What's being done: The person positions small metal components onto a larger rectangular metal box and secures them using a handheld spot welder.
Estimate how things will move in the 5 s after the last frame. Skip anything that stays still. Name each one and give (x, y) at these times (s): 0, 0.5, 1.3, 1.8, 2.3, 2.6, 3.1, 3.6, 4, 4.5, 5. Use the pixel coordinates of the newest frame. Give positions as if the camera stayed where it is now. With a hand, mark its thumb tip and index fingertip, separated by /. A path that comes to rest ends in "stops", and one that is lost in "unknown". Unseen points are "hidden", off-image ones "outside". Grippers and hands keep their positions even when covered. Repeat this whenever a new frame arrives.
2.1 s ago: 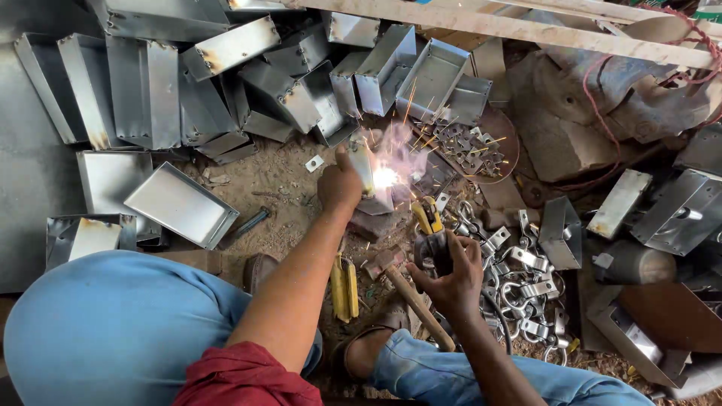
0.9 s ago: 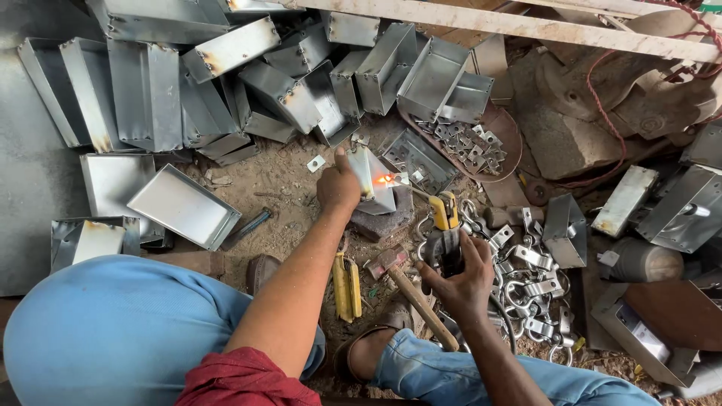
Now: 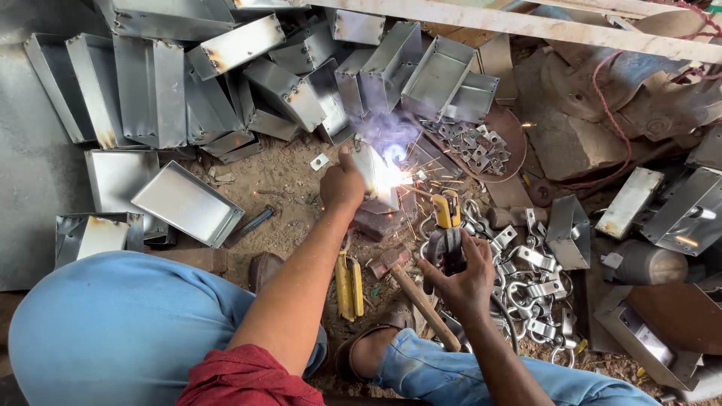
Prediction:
rectangular steel box with welded tab: (376, 175) (368, 180) (361, 206) (368, 201) stops
yellow and black welding electrode holder: (448, 228) (489, 228) (428, 240) (428, 240) (427, 243) (425, 243) (431, 243) (428, 240) (425, 240) (429, 241) (450, 235)
left hand: (344, 149)/(353, 176) (326, 155)/(342, 179) (309, 217)/(330, 213) (315, 212)/(335, 212) (318, 209)/(338, 205) (318, 213)/(336, 215) (319, 208)/(338, 206) (317, 213)/(336, 210) (318, 213)/(338, 208) (320, 210)/(340, 209) (324, 209)/(344, 210)
right hand: (421, 264)/(457, 232) (464, 251)/(475, 234) (401, 274)/(440, 247) (397, 275)/(438, 246) (399, 276)/(431, 250) (398, 276)/(435, 246) (407, 275)/(429, 256) (400, 274)/(443, 243) (399, 277)/(438, 244) (400, 278)/(437, 247) (414, 269)/(447, 246)

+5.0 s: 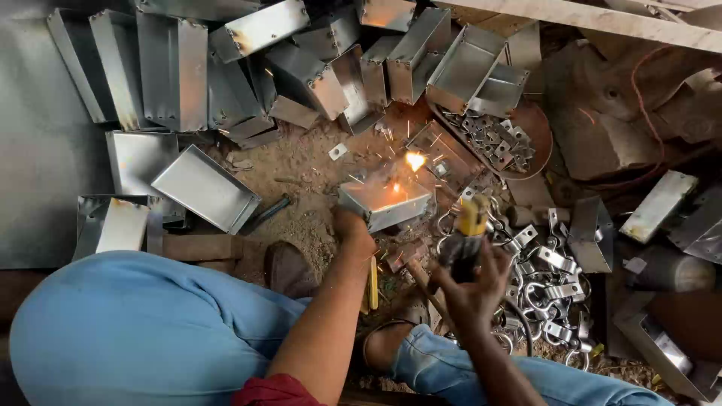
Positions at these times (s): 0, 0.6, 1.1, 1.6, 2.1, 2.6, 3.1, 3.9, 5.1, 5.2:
rectangular steel box with welded tab: (385, 200) (394, 191) (392, 191) (394, 192) (395, 191) (370, 185) (372, 199) stops
yellow and black welding electrode holder: (468, 233) (473, 230) (463, 229) (462, 230) (489, 226) (478, 221) (449, 218) (430, 224) (467, 218) (475, 219)
left hand: (338, 201)/(358, 203) (366, 184)/(370, 203) (363, 188)/(369, 200) (365, 189)/(370, 199) (363, 188)/(368, 201) (316, 181)/(335, 183) (334, 184)/(342, 200) (332, 200)/(339, 215) (334, 201)/(340, 210) (334, 200)/(341, 208)
right hand: (430, 266)/(464, 245) (444, 266)/(490, 235) (435, 267)/(475, 233) (435, 266)/(474, 235) (457, 258)/(499, 232) (447, 254)/(482, 231) (426, 242)/(441, 226) (405, 250)/(419, 234) (441, 243)/(452, 225) (451, 240)/(463, 220)

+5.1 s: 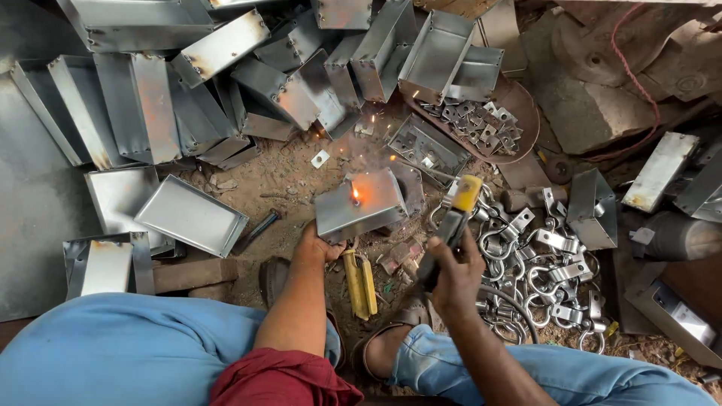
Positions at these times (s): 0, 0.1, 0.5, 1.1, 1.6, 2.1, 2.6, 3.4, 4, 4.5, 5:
rectangular steel box with welded tab: (360, 205) (361, 205) (374, 197) (391, 182) (389, 181) (393, 185) stops
yellow and black welding electrode holder: (455, 218) (463, 218) (487, 209) (489, 207) (459, 206) (466, 207) (463, 212) (451, 216) (451, 216) (452, 216) (476, 213)
left hand: (328, 214)/(336, 221) (328, 213)/(336, 220) (323, 187)/(339, 189) (339, 173)/(332, 188) (373, 216)/(342, 164) (363, 217)/(346, 160) (394, 213)/(381, 209) (446, 247)/(441, 255) (446, 247)/(438, 252) (445, 246)/(437, 241) (470, 246)/(461, 244)
right hand: (431, 247)/(442, 225) (441, 243)/(452, 220) (463, 237)/(480, 214) (456, 236)/(491, 207) (430, 240)/(475, 205) (437, 244)/(481, 208) (437, 248)/(475, 222) (440, 248)/(465, 219) (443, 250)/(460, 224) (439, 251)/(464, 222) (453, 247)/(488, 218)

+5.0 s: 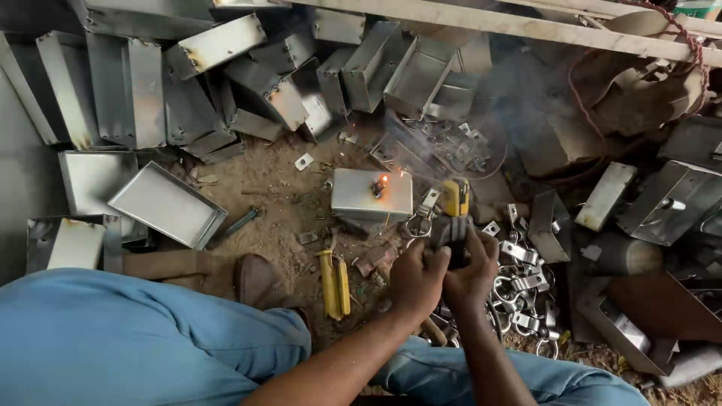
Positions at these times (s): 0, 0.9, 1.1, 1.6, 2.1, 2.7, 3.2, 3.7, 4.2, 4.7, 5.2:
yellow and black welding electrode holder: (455, 219) (567, 256) (603, 255) (596, 240) (583, 238) (580, 234) (583, 236) (581, 230) (535, 230) (502, 239) (481, 236)
small flat metal tab with hole: hidden hidden hidden hidden hidden hidden hidden (479, 192) (386, 234) (344, 236) (338, 221)
left hand: (448, 250)/(438, 249) (461, 245)/(459, 252) (452, 234)/(449, 237) (487, 163)/(487, 160) (483, 150)/(494, 143) (488, 142)/(486, 145) (512, 139)/(507, 138) (468, 189)/(476, 195) (384, 230)/(386, 227) (338, 228)/(336, 230) (338, 227)/(341, 227)
right hand: (431, 250)/(465, 225) (563, 255)/(554, 253) (601, 252)/(598, 251) (598, 238)/(595, 237) (588, 238)/(582, 236) (586, 234)/(578, 233) (589, 235)/(580, 233) (578, 232)/(572, 232) (528, 239)/(524, 241) (494, 256)/(488, 258) (476, 256)/(469, 258)

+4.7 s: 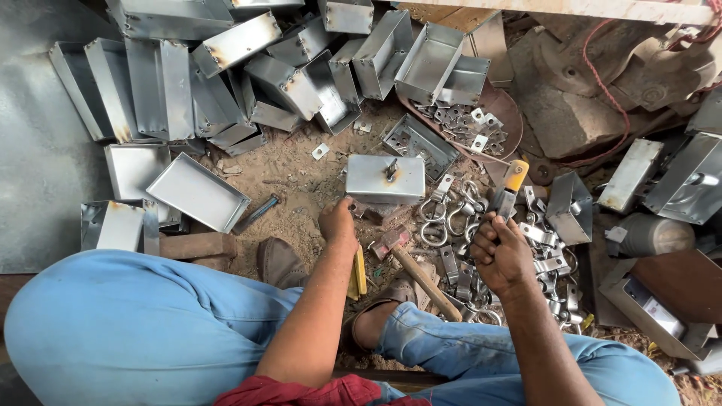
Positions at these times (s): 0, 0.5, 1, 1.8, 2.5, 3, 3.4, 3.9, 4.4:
yellow and black welding electrode holder: (505, 198) (485, 197) (466, 186) (420, 185) (413, 184) (411, 183) (417, 180) (410, 183) (411, 185)
small flat metal tab with hole: (355, 208) (349, 194) (355, 189) stops
left hand: (350, 200)/(348, 202) (350, 200)/(353, 200) (359, 198)/(358, 198) (362, 198)/(364, 205) stops
right hand: (499, 215)/(492, 217) (481, 217)/(474, 219) (460, 220)/(453, 223) (412, 215)/(418, 224) (408, 216)/(413, 222) (406, 216)/(412, 223) (409, 215)/(414, 220) (405, 216)/(412, 222) (404, 219)/(410, 222)

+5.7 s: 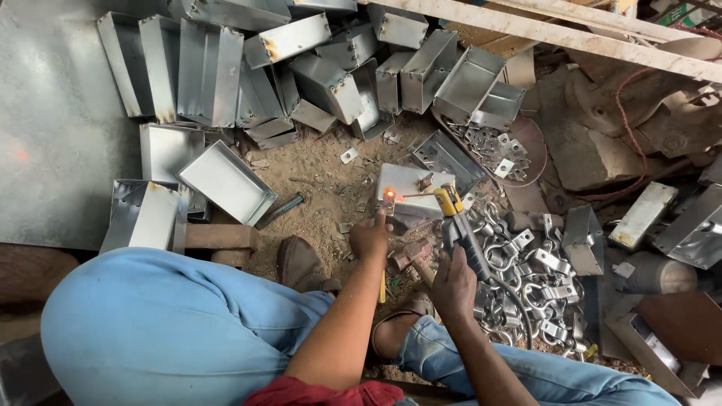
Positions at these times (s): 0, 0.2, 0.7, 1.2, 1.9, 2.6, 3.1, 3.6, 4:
left hand: (385, 213)/(388, 227) (423, 241)/(418, 254) (458, 259)/(433, 272) (454, 256)/(429, 265) (450, 255)/(432, 261) (460, 254)/(437, 266) (450, 249)/(437, 263) (446, 249)/(433, 251) (452, 250)/(436, 251)
right hand: (443, 253)/(450, 249) (439, 258)/(445, 254) (447, 256)/(431, 264) (432, 260)/(430, 264) (431, 261)/(430, 265) (444, 255)/(437, 267) (448, 247)/(435, 265) (434, 253)/(436, 255) (453, 246)/(441, 257)

